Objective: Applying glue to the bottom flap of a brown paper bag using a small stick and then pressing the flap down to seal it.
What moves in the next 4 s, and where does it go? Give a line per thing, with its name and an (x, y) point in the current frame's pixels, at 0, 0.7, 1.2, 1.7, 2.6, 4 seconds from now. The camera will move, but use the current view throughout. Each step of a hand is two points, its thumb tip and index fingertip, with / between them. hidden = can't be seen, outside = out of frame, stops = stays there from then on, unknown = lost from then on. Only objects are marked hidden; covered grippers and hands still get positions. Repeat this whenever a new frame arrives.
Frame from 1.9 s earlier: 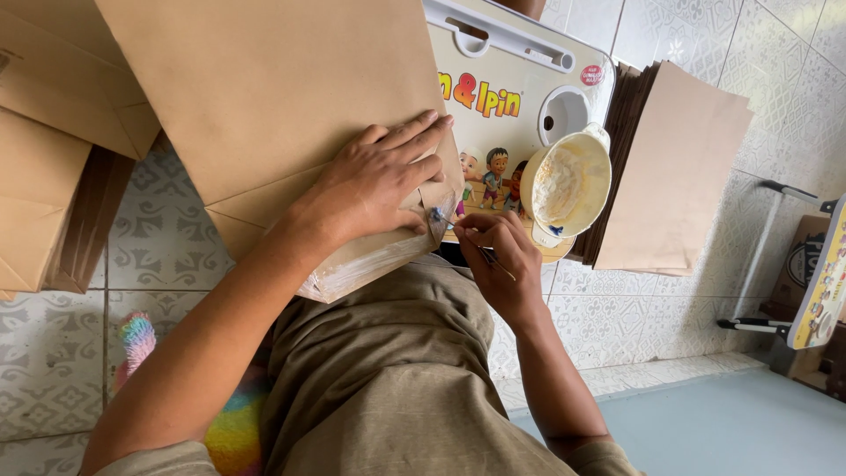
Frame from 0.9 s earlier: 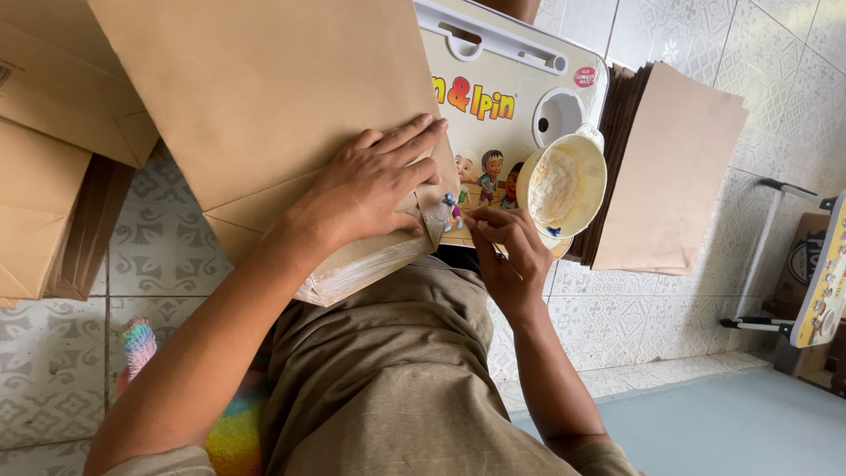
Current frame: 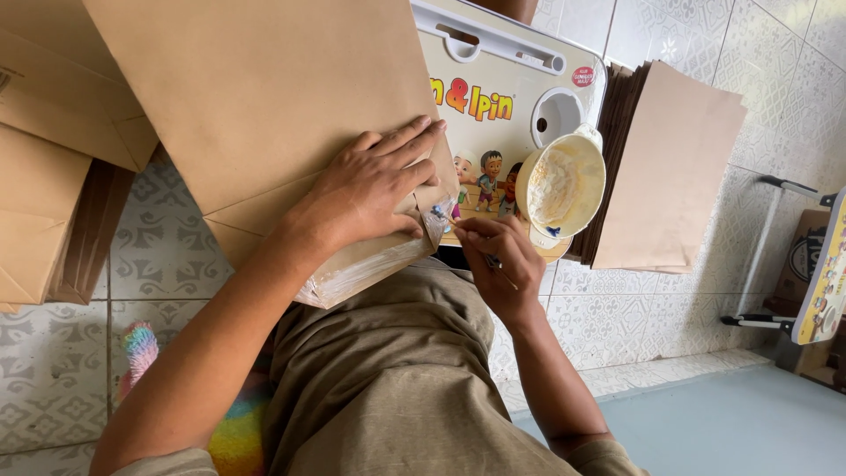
thin glue stick with blue tip: (476, 247) (473, 245) (468, 251) (489, 243) (500, 232) (476, 247)
right hand: (457, 227)/(467, 243) (456, 227)/(467, 244) (448, 236)/(459, 250) (471, 220)/(480, 233) (481, 216)/(491, 231) (459, 231)/(469, 243)

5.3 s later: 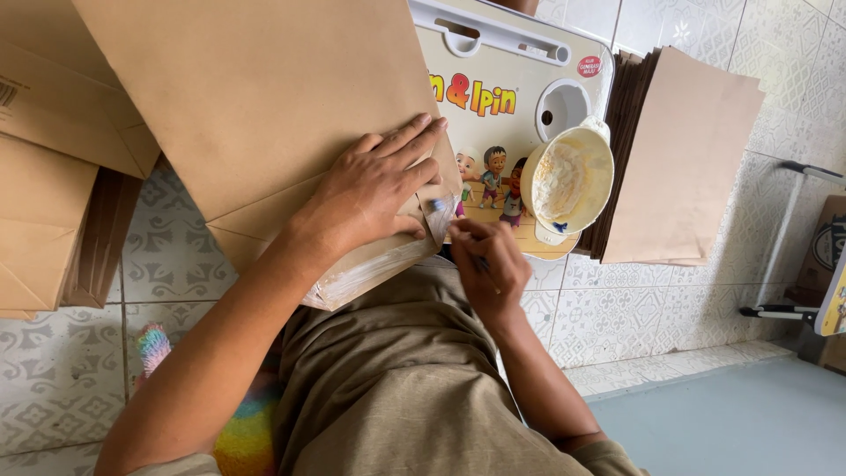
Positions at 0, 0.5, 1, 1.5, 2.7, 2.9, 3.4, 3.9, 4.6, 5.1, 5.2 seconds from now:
brown paper bag: (282, 116) (281, 112) (280, 110) (279, 107) (281, 106) (280, 106) (280, 110) (282, 112) (284, 108) (376, 97) (385, 99)
thin glue stick with blue tip: (469, 246) (456, 250) (487, 232) (478, 243) (493, 237) (484, 241) (481, 256) (486, 251) (502, 266) (591, 217) (577, 215)
left hand: (415, 233)/(423, 183) (415, 232)/(424, 182) (417, 234)/(426, 182) (418, 234)/(425, 181) (420, 235)/(427, 181) (419, 234)/(426, 181) (419, 235)/(426, 181) (418, 237)/(427, 184) (418, 243)/(430, 185) (467, 252)/(476, 197) (448, 286)/(457, 194)
right hand: (458, 225)/(466, 251) (443, 227)/(455, 253) (480, 207)/(489, 233) (469, 222)/(483, 249) (487, 213)/(498, 250) (472, 218)/(486, 250) (468, 234)/(485, 261) (475, 229)/(495, 257) (488, 256)/(503, 266) (576, 207)/(588, 200) (570, 237)/(607, 197)

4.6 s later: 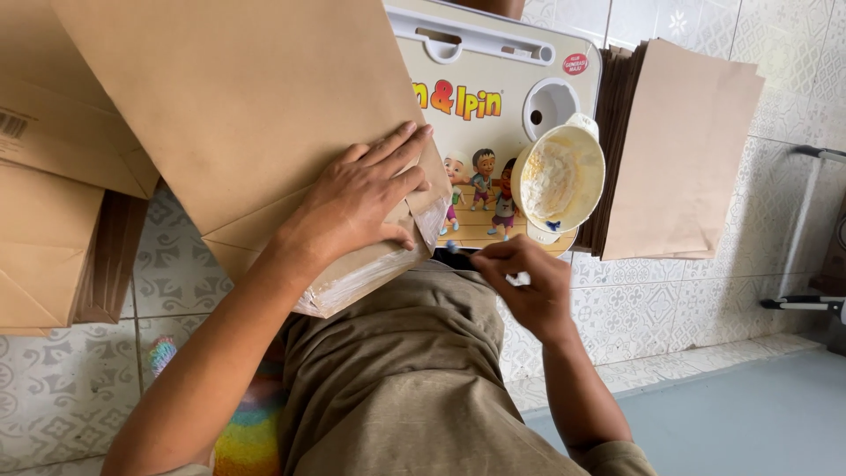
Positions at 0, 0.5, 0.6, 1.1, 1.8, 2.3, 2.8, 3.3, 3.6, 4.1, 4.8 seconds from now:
brown paper bag: (264, 124) (347, 108) (353, 110) (348, 107) (345, 68) (349, 76) (351, 71) (352, 100) (356, 97) (356, 95) (367, 91)
thin glue stick with blue tip: (492, 266) (580, 212) (565, 211) (550, 224) stops
left hand: (406, 248)/(413, 190) (449, 254)/(455, 200) (430, 289)/(433, 198) (317, 304)/(321, 223) (322, 172)/(311, 117) (325, 181)/(319, 118) (323, 182)/(323, 122) (478, 185)/(465, 106) (430, 172)/(403, 86) (270, 158)/(253, 77) (356, 285)/(343, 214)
right hand: (474, 257)/(489, 267) (562, 203)/(574, 195) (559, 234)/(591, 192) (440, 288)/(454, 235) (327, 138)/(310, 84) (385, 150)/(382, 88) (426, 155)/(424, 99) (422, 163)/(429, 110) (436, 153)/(440, 102) stops

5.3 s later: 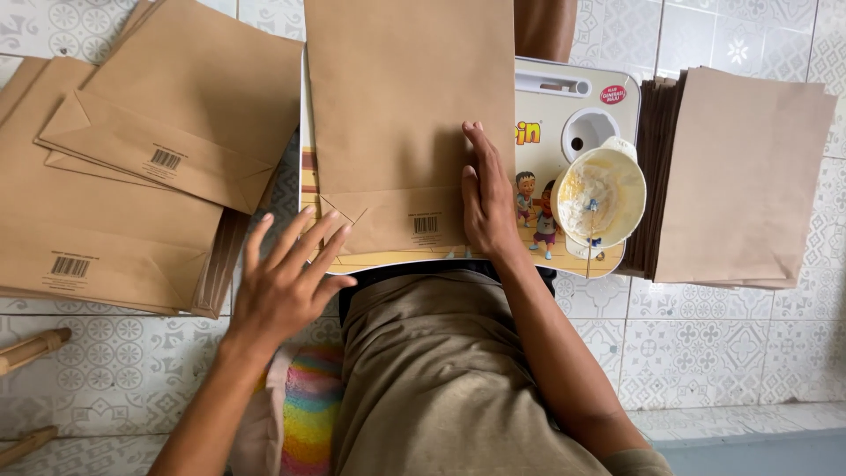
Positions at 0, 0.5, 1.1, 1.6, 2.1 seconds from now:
left hand: (357, 276)/(349, 225) (335, 264)/(320, 243) (344, 277)/(336, 244) (413, 273)/(395, 233) (408, 278)/(389, 227)
right hand: (470, 171)/(470, 125) (470, 165)/(470, 121) (444, 175)/(438, 141) (379, 176)/(388, 148) (429, 167)/(432, 132)

